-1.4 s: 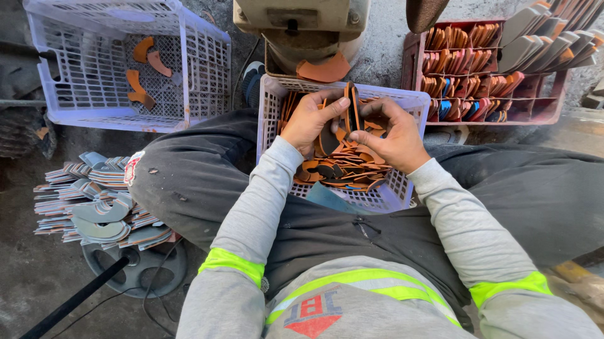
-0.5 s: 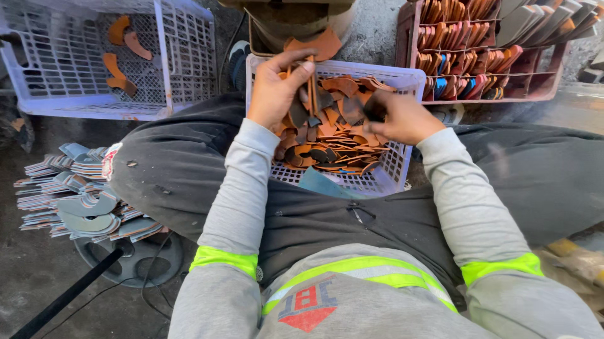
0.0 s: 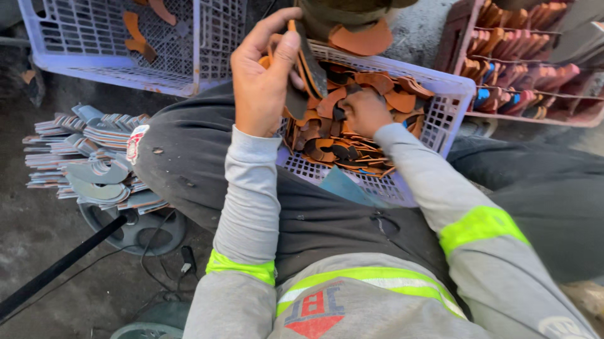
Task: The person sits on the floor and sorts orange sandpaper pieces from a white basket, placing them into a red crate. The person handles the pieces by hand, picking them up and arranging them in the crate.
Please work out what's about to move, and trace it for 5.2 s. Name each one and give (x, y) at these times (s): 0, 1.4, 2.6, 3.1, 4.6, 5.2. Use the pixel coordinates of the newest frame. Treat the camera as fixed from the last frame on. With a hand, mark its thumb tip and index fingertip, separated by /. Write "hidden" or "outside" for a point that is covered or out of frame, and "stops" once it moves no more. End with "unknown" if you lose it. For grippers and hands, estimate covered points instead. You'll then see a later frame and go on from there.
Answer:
stack of curved orange sandpaper pieces: (307, 68) (259, 29) (377, 116) (368, 103) (342, 80) (316, 60)
curved orange sandpaper piece: hidden hidden (408, 102) (418, 95) (377, 132) hidden
left hand: (294, 37)/(297, 11) (245, 14)/outside (381, 112)/(379, 112) (371, 81)/(389, 95) (356, 76)/(358, 75) (331, 71)/(330, 68)
right hand: (344, 111)/(343, 99) (278, 68)/(291, 51) (404, 124)/(434, 82) (431, 102)/(425, 83) (384, 108)/(377, 106) (319, 113)/(314, 95)

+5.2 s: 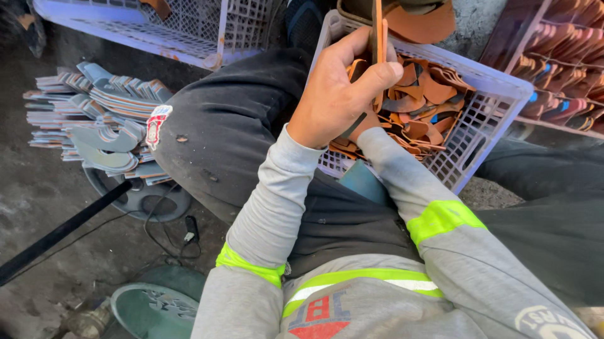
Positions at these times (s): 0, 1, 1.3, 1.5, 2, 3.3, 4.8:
stack of curved orange sandpaper pieces: (378, 52) (377, 41) (379, 42) (380, 38) (366, 39) (426, 121) (434, 93)
left hand: (396, 68)/(392, 63) (397, 69)/(388, 62) (396, 71)/(390, 60) (397, 68)/(391, 62) (378, 53)/(381, 53) (443, 107)/(439, 96) (431, 67)/(438, 48)
right hand: (348, 99)/(346, 79) (351, 139)/(348, 130) (358, 101)/(355, 82) (337, 113)/(335, 93) (335, 101)/(340, 82) (495, 93)/(490, 89) (437, 134)/(458, 101)

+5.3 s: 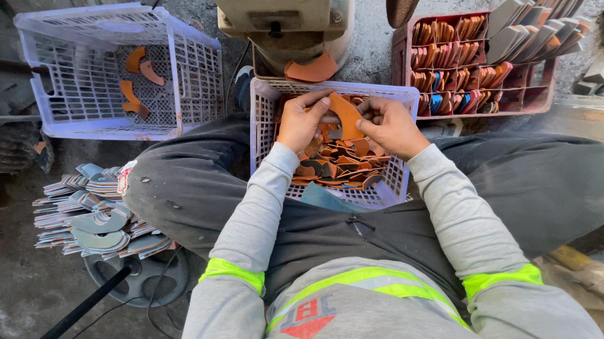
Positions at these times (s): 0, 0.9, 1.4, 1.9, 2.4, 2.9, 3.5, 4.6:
stack of curved orange sandpaper pieces: (345, 117) (419, 132) (545, 99) (525, 92) (510, 98) (498, 100) stops
left hand: (327, 102)/(333, 92) (386, 130)/(386, 120) (383, 135)/(379, 128) (376, 134)/(372, 131) (375, 136)/(369, 132) (373, 139)/(368, 134) (368, 121)/(369, 125) (374, 108)/(385, 88)
right hand: (358, 124)/(355, 118) (425, 122)/(434, 114) (561, 79)/(571, 82) (523, 89)/(535, 88) (510, 98)/(522, 95) (519, 93)/(519, 90) (515, 85)/(525, 88) (341, 184)/(339, 178)

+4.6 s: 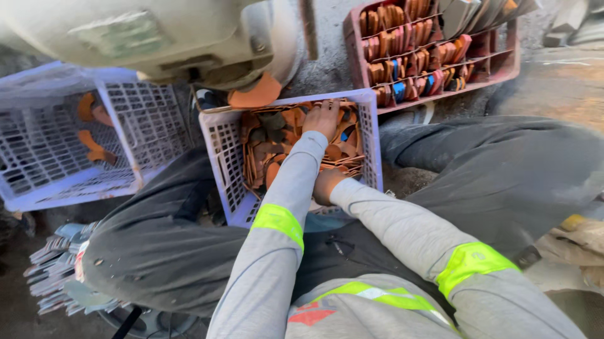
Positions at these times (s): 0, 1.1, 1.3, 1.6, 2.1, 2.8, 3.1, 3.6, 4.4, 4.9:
stack of curved orange sandpaper pieces: hidden hidden hidden hidden hidden hidden hidden hidden (322, 129) (296, 137)
left hand: (333, 111)/(340, 88) (285, 110)/(241, 105) (287, 104)/(251, 101) (339, 138)/(310, 118) (327, 129)/(322, 127) (287, 163)/(284, 132) (281, 161)/(291, 140) (290, 152)/(281, 135) (283, 158)/(281, 141) (267, 126)/(280, 122)
right hand: (319, 193)/(317, 186) (316, 196)/(315, 180) (314, 190)/(314, 175) (322, 191)/(329, 178) (338, 192)/(351, 184) (339, 169)/(350, 168) (303, 154)/(297, 147) (310, 151)/(302, 145) (326, 129)/(326, 124) (305, 131)/(296, 128)

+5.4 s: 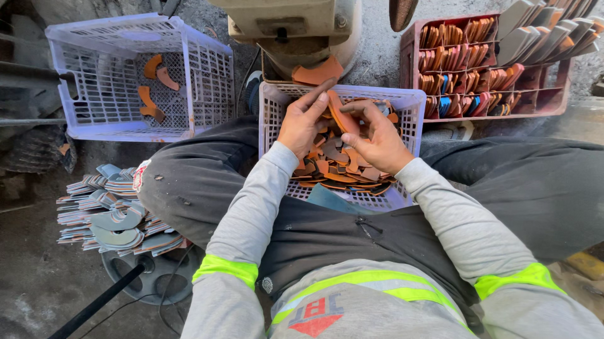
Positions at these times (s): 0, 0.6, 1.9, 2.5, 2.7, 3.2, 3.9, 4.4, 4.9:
stack of curved orange sandpaper pieces: (341, 113) (318, 110) (338, 125) (302, 98) (302, 99) (300, 98) (332, 124) (323, 112) (281, 92)
left hand: (324, 95)/(333, 82) (310, 89)/(315, 79) (330, 106)/(332, 105) (283, 80)/(286, 71) (286, 81)/(288, 72) (286, 83)/(289, 74) (325, 104)/(332, 98) (309, 92)/(316, 83) (260, 76)/(268, 65)
right hand: (343, 137)/(342, 109) (368, 116)/(365, 109) (361, 127)/(355, 122) (339, 123)/(343, 121) (324, 119)/(329, 118) (322, 128)/(324, 122) (347, 140)/(344, 123) (380, 105)/(372, 95) (373, 119)/(373, 116)

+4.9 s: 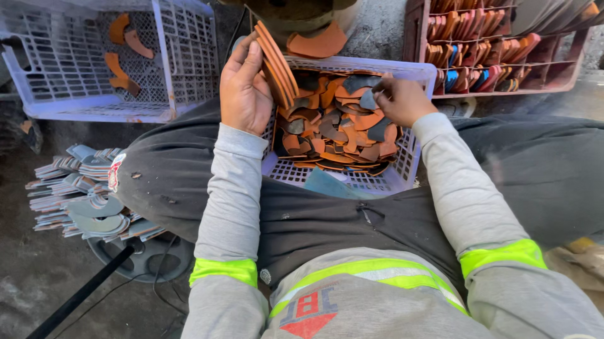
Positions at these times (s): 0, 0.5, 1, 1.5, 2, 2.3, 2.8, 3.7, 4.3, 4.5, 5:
stack of curved orange sandpaper pieces: (277, 66) (276, 67) (276, 64) (335, 90) (325, 86) (325, 87) (273, 64) (276, 67) (276, 65) (277, 66) (283, 69)
left hand: (252, 46)/(261, 32) (247, 47)/(257, 31) (249, 46)/(259, 30) (322, 72)/(324, 65) (309, 64)/(316, 56) (310, 65)/(318, 57) (243, 46)/(251, 31) (250, 48)/(256, 36) (248, 48)/(256, 34) (252, 47)/(258, 34) (262, 49)/(265, 38)
right hand: (376, 95)/(376, 91) (295, 111)/(306, 104) (321, 105)/(328, 98) (354, 96)/(356, 81) (335, 111)/(337, 87) (339, 101)/(337, 87) (353, 91)/(355, 88) (338, 116)/(342, 103) (330, 132)/(328, 130) (354, 107)/(359, 99) (338, 103)/(343, 89)

